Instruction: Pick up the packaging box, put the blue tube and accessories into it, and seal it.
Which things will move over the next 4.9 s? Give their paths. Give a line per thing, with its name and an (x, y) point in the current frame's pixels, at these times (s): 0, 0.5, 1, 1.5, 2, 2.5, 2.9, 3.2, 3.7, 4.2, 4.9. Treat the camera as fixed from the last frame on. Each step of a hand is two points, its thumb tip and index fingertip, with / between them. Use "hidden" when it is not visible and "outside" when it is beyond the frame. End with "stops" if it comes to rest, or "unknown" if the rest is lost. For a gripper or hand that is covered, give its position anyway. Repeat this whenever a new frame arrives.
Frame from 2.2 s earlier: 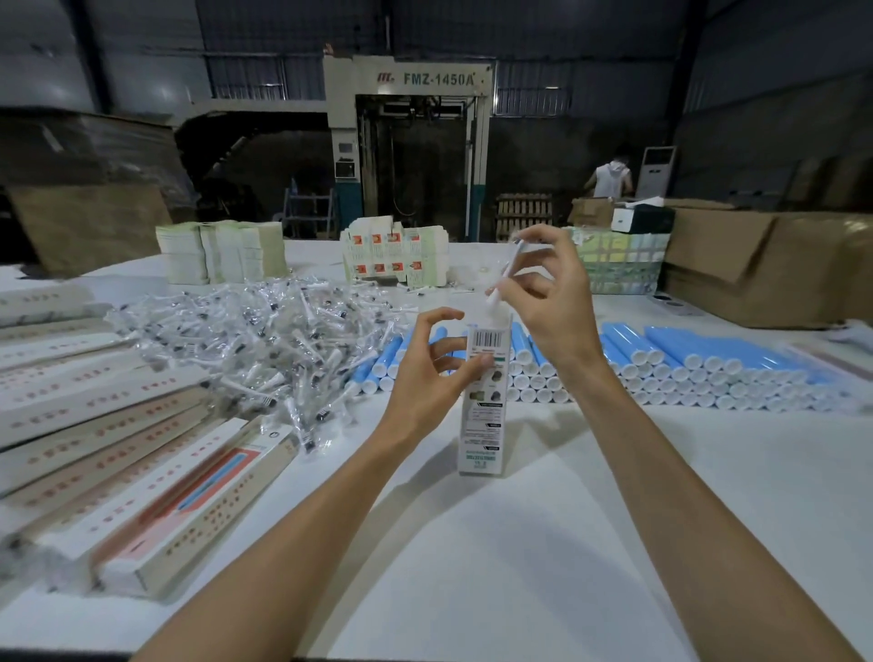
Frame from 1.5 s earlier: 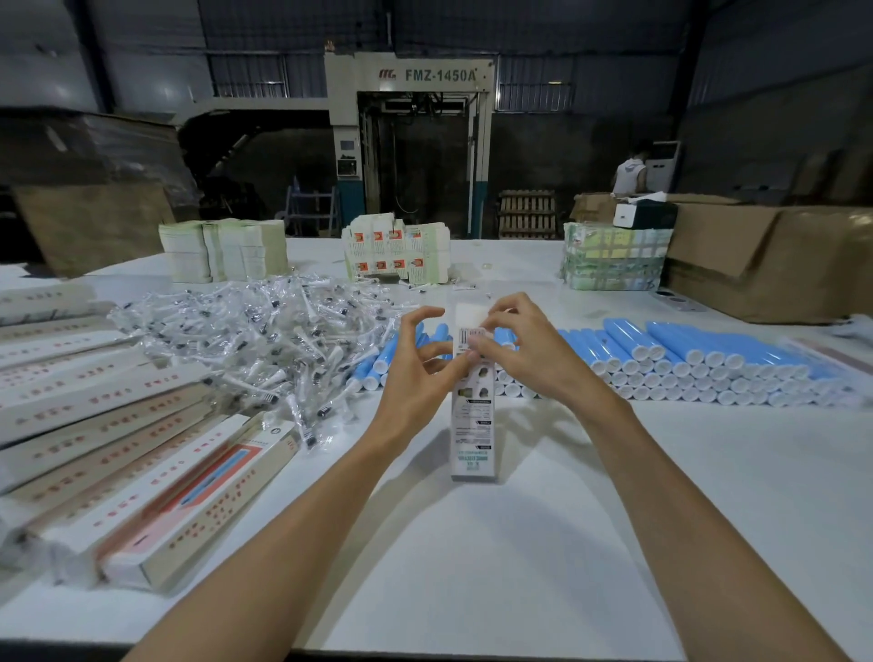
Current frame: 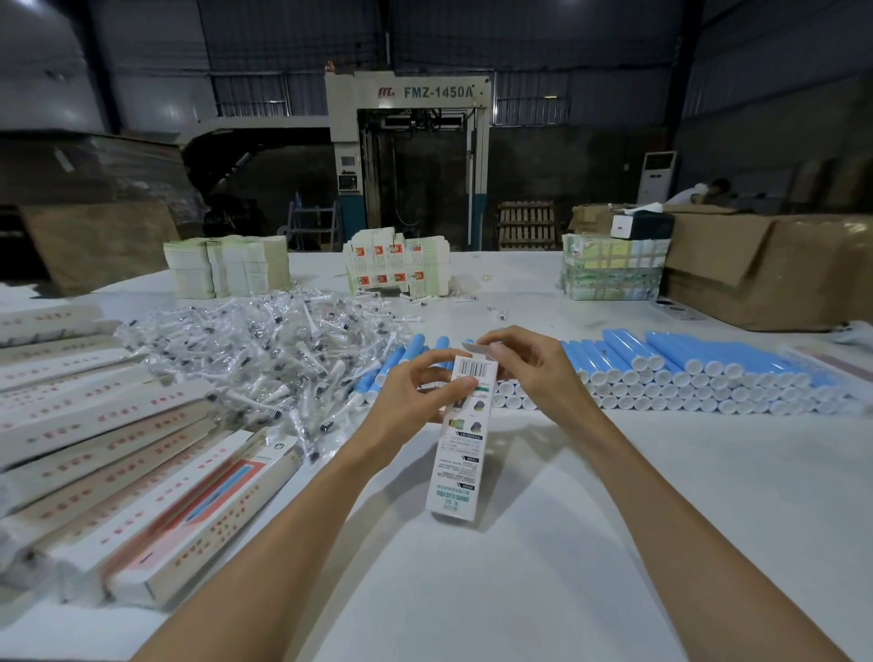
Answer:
white printed packaging box: (462, 437) (465, 427) (463, 431) (463, 429) (467, 402) (759, 411) outside outside outside hidden hidden
white printed packaging box: (207, 517) (207, 517) (207, 517) (207, 517) (207, 517) (207, 517) (207, 517) (207, 517) (207, 517) (207, 517) (204, 498)
left hand: (470, 374)/(467, 353) (476, 368)/(453, 330) (477, 375)/(466, 337) (468, 368)/(457, 347) (438, 353)/(423, 342) (483, 419)/(503, 399) (491, 424)/(519, 421) (491, 430)/(519, 434) (473, 414)/(491, 415) (391, 405)/(389, 390) (265, 474)/(225, 507)
right hand: (491, 346)/(479, 349) (486, 333)/(477, 335) (485, 352)/(477, 349) (475, 355)/(469, 349) (469, 366)/(443, 384) (741, 413)/(751, 397) outside outside (584, 392)/(580, 404) (464, 410)/(468, 428) (456, 411)/(457, 431)

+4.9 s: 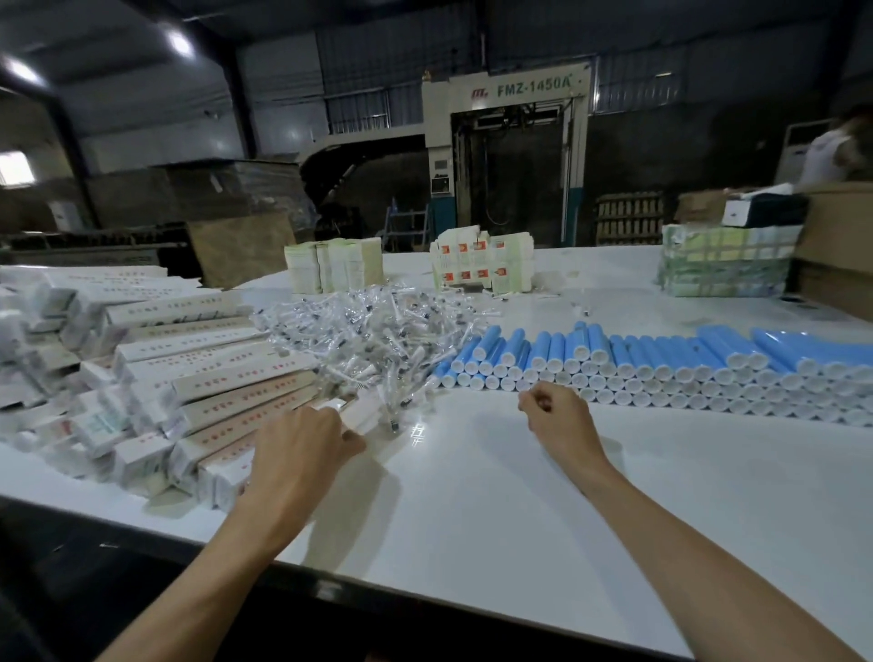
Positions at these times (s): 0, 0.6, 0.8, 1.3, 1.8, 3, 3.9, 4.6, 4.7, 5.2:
white printed packaging box: (307, 444) (499, 357) (509, 365) (511, 370) (512, 378) (527, 398) (401, 331) (394, 321) (417, 323) (544, 362)
blue tube: hidden hidden hidden hidden (623, 353) (555, 275) hidden hidden hidden hidden
wrapped white brush head: hidden hidden hidden hidden hidden hidden hidden (421, 397) (485, 363) (640, 301)
left hand: (353, 432)/(321, 452) (488, 339)/(501, 350) (502, 351)/(509, 349) (498, 352)/(499, 341) (505, 358)/(482, 300) (528, 371)/(507, 322) (390, 306)/(367, 273) (381, 304)/(332, 266) (403, 306)/(355, 265) (540, 341)/(520, 294)
right hand: (523, 396)/(523, 414) (529, 392)/(522, 402) (546, 383)/(539, 398) (597, 326)/(610, 344) (587, 331)/(608, 330) (541, 288)/(554, 253) (445, 411)/(423, 378) (444, 399)/(431, 385) (485, 357)/(480, 350) (658, 296)/(666, 286)

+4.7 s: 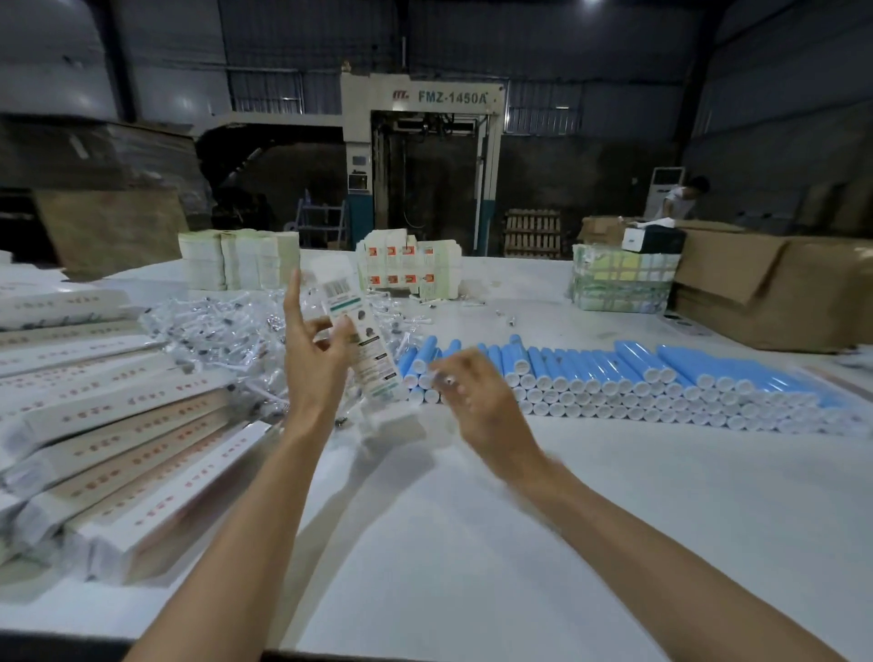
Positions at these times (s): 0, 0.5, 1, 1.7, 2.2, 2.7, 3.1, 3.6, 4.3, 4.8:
white printed packaging box: (363, 337) (512, 384) (519, 404) (524, 405) (515, 402) (509, 400) (520, 412) (518, 440) (524, 431) (522, 429)
wrapped white brush head: (439, 382) (586, 321) (531, 291) (513, 313) hidden hidden hidden hidden hidden hidden
left hand: (346, 316)/(290, 268) (493, 359)/(475, 309) (512, 377)/(490, 333) (512, 377)/(483, 332) (507, 378)/(484, 333) (495, 374)/(476, 323) (501, 380)/(489, 333) (510, 400)/(507, 357) (516, 397)/(504, 341) (512, 399)/(499, 338)
right hand: (440, 376)/(433, 367) (602, 317)/(610, 308) (542, 278)/(548, 266) (521, 305)/(517, 303) (518, 327)/(507, 335) (501, 363)/(510, 323) (510, 363)/(506, 343) (530, 353)/(523, 347) (531, 339)/(524, 346) (525, 350)/(517, 346)

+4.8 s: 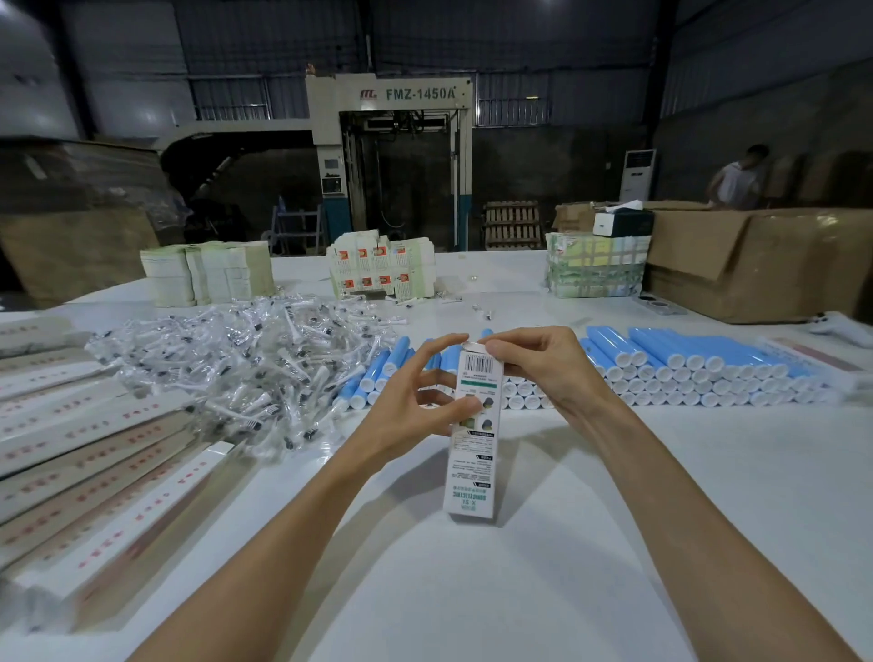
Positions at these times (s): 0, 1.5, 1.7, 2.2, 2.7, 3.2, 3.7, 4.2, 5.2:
white printed packaging box: (475, 431) (496, 392) (618, 382) outside outside outside hidden hidden hidden
white printed packaging box: (134, 528) (134, 528) (134, 528) (134, 528) (134, 528) (134, 528) (134, 528) (141, 540) (392, 408)
left hand: (478, 397)/(461, 335) (460, 374)/(437, 333) (473, 413)/(485, 378) (481, 427)/(505, 410) (480, 428)/(506, 412) (447, 392)/(455, 383) (283, 420)/(261, 397) (207, 486)/(168, 484) (414, 365)/(402, 359)
right hand: (489, 345)/(480, 343) (498, 370)/(483, 372) (622, 381)/(615, 371) outside outside (486, 367)/(485, 388) (438, 407)/(434, 427) (434, 411)/(433, 432) (486, 372)/(477, 386)

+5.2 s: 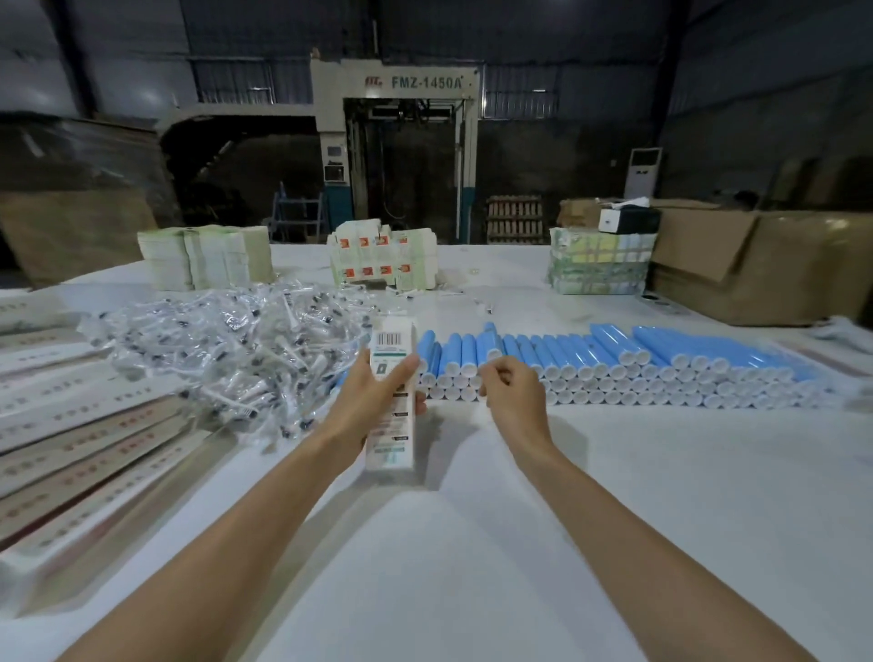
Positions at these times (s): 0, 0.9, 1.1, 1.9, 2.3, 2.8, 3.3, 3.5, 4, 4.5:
white printed packaging box: (391, 400) (390, 391) (406, 392) (450, 420) (429, 422) (310, 393) (157, 372) (141, 376) (162, 373) (304, 380)
blue tube: (490, 338) (504, 314) (536, 302) (478, 272) (445, 291) hidden hidden hidden hidden hidden
wrapped white brush head: hidden hidden hidden hidden hidden hidden hidden hidden (294, 440) (459, 297)
left hand: (414, 356)/(402, 350) (414, 358)/(367, 308) (435, 363)/(404, 296) (455, 376)/(428, 318) (445, 375)/(417, 316) (358, 341)/(329, 289) (233, 323)/(190, 296) (236, 324)/(195, 297) (217, 324)/(171, 305) (367, 338)/(331, 303)
right hand: (487, 366)/(478, 379) (506, 307)/(514, 330) (534, 297)/(525, 311) (458, 290)/(472, 285) (434, 296)/(455, 312) (441, 335)/(431, 325) (337, 418)/(312, 407) (333, 421)/(313, 409) (315, 431)/(310, 421) (470, 276)/(482, 268)

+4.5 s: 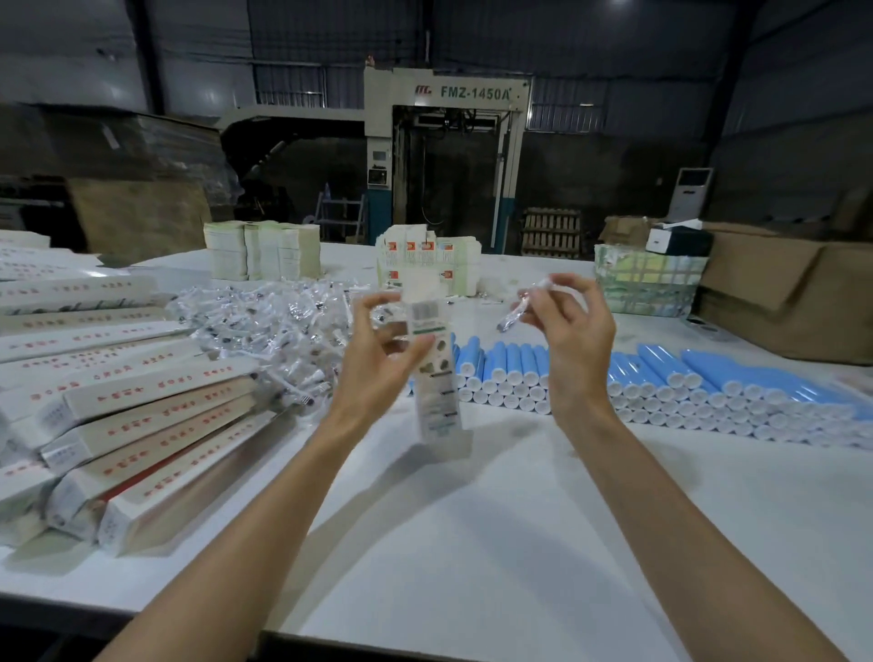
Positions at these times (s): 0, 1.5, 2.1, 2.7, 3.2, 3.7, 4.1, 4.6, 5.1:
white printed packaging box: (432, 366) (496, 396) (498, 413) (503, 428) (506, 427) (502, 427) (500, 426) (500, 410) (557, 399)
left hand: (430, 337)/(399, 302) (498, 359)/(478, 313) (502, 368)/(497, 340) (513, 379)/(500, 341) (516, 379)/(505, 341) (513, 383)/(497, 331) (507, 379)/(495, 340) (494, 370)/(478, 341) (518, 394)/(506, 351)
right hand: (536, 287)/(547, 280) (501, 349)/(524, 314) (506, 355)/(507, 352) (532, 342)/(525, 334) (535, 325)/(525, 335) (518, 344)/(511, 342) (515, 353)/(506, 344) (511, 347)/(495, 345) (568, 402)/(553, 392)

